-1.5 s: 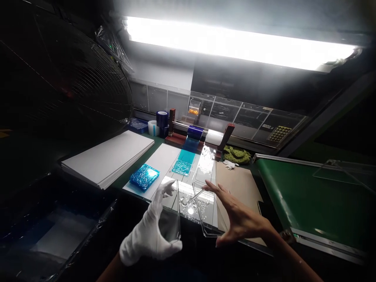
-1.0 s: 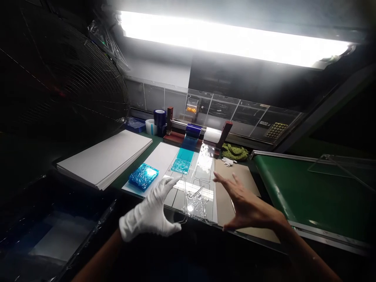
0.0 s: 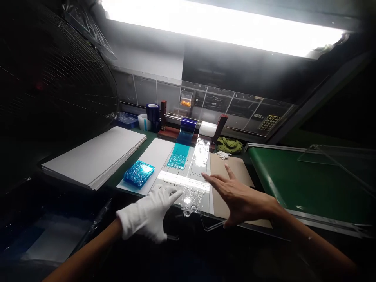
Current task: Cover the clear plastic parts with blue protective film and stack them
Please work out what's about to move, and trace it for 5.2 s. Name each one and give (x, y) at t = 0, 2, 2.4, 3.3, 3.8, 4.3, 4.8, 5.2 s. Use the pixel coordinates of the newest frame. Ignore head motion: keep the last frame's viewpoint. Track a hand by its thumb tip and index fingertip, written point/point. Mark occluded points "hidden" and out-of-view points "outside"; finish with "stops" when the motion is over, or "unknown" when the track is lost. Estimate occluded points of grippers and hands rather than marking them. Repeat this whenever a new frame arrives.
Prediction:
clear plastic plate: (169, 213) (175, 191) (162, 197) (193, 221) (197, 224) (197, 217) (181, 205) (198, 197)
clear plastic plate: (214, 205) (194, 197) stops
slim metal knife: hidden (228, 189) (224, 182) (196, 220) (201, 224) (205, 229) (229, 194) (233, 198)
left hand: (165, 236)/(184, 189) (178, 190)/(178, 185) (168, 194)/(169, 189) (196, 245)/(195, 187) (202, 254)/(202, 189) (200, 238)/(199, 184) (166, 184)/(191, 193) (173, 180)/(200, 191)
right hand: (222, 228)/(203, 174) (232, 197)/(231, 200) (223, 179)/(226, 180) (200, 275)/(197, 220) outside/(199, 230) (198, 266)/(208, 232) (230, 190)/(228, 183) (197, 209)/(200, 172)

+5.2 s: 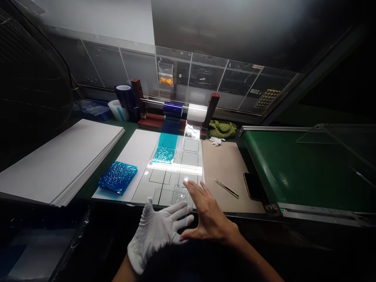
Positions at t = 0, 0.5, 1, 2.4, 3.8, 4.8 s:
clear plastic plate: (183, 213) (183, 205) (187, 177) stops
blue protective film strip: (169, 140) (169, 140) (169, 140) (169, 140) hidden (162, 154)
blue film-covered plate: (164, 155) (164, 155) (164, 155) (164, 155) hidden (152, 191)
left hand: (149, 197)/(187, 201) (158, 187)/(188, 189) (152, 201)/(173, 200) (168, 180)/(169, 178) unknown
right hand: (182, 233)/(185, 182) (181, 222)/(183, 178) (191, 181)/(192, 161) (188, 178)/(190, 159) (199, 179)/(202, 165) (153, 199)/(154, 206)

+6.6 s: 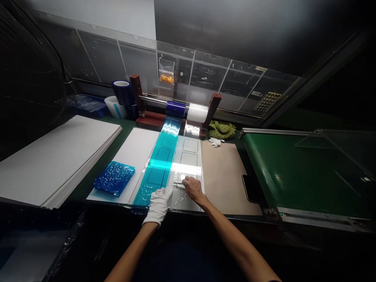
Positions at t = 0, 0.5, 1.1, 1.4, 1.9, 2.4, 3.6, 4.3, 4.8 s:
clear plastic plate: (182, 198) (182, 198) (182, 198) (182, 198) (185, 200) (183, 201) (155, 172) stops
slim metal knife: (181, 184) (191, 188) (200, 187) (206, 207) (202, 212) (191, 187) (212, 194) (203, 201) (156, 185)
right hand: (185, 181)/(184, 186) (197, 185)/(196, 189) (205, 189)/(203, 189) (211, 208)/(209, 208) (208, 214)/(208, 215) (197, 185)/(196, 188) (213, 195)/(211, 196) (204, 201)/(202, 201) (162, 185)/(156, 184)

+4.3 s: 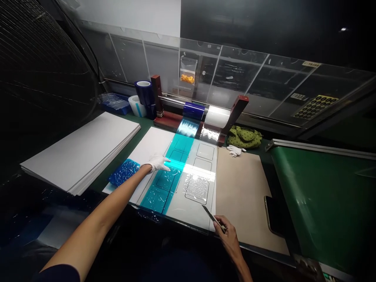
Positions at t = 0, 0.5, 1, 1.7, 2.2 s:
slim metal knife: (213, 218) (164, 189) (156, 187) (182, 198) (194, 200)
blue film-covered plate: (154, 200) (154, 200) (154, 200) (153, 202) (142, 197)
right hand: (214, 221)/(212, 219) (170, 192)/(164, 190) (159, 188)/(156, 188) (187, 198)/(182, 200) (198, 204)/(192, 199)

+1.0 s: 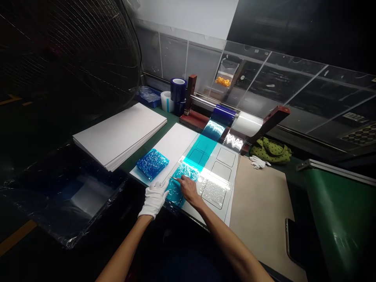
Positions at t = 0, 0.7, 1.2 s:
slim metal knife: (177, 180) (200, 197) (214, 202)
blue film-covered plate: (175, 195) (174, 193) (167, 186)
left hand: (168, 191)/(168, 181) (163, 194)/(161, 201) (152, 183)/(152, 182)
right hand: (180, 181)/(177, 181) (206, 198)/(200, 198) (218, 206)/(212, 200)

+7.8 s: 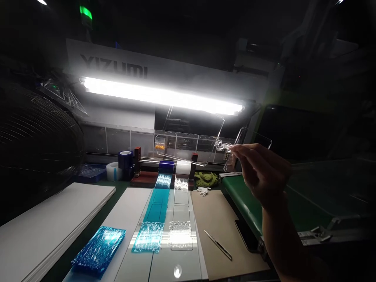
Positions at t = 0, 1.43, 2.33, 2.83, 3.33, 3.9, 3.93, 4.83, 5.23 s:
clear plastic plate: (193, 135) (191, 216) (165, 247) (162, 260) (164, 252) (165, 259) (165, 259) (176, 239) (175, 247)
clear plastic plate: (251, 153) (244, 220) (211, 233) (204, 248) (203, 240) (206, 244) (206, 243) (207, 206) (203, 209)
clear plastic runner: (223, 146) (213, 212) (184, 236) (179, 238) (182, 243) (182, 248) (182, 248) hidden hidden
right hand: (233, 157)/(229, 151) (226, 218)/(217, 217) (223, 270)/(202, 202) outside/(196, 218) (207, 264)/(188, 207) (214, 274)/(199, 212) (215, 271)/(199, 210) (206, 214)/(212, 194) (207, 216)/(207, 211)

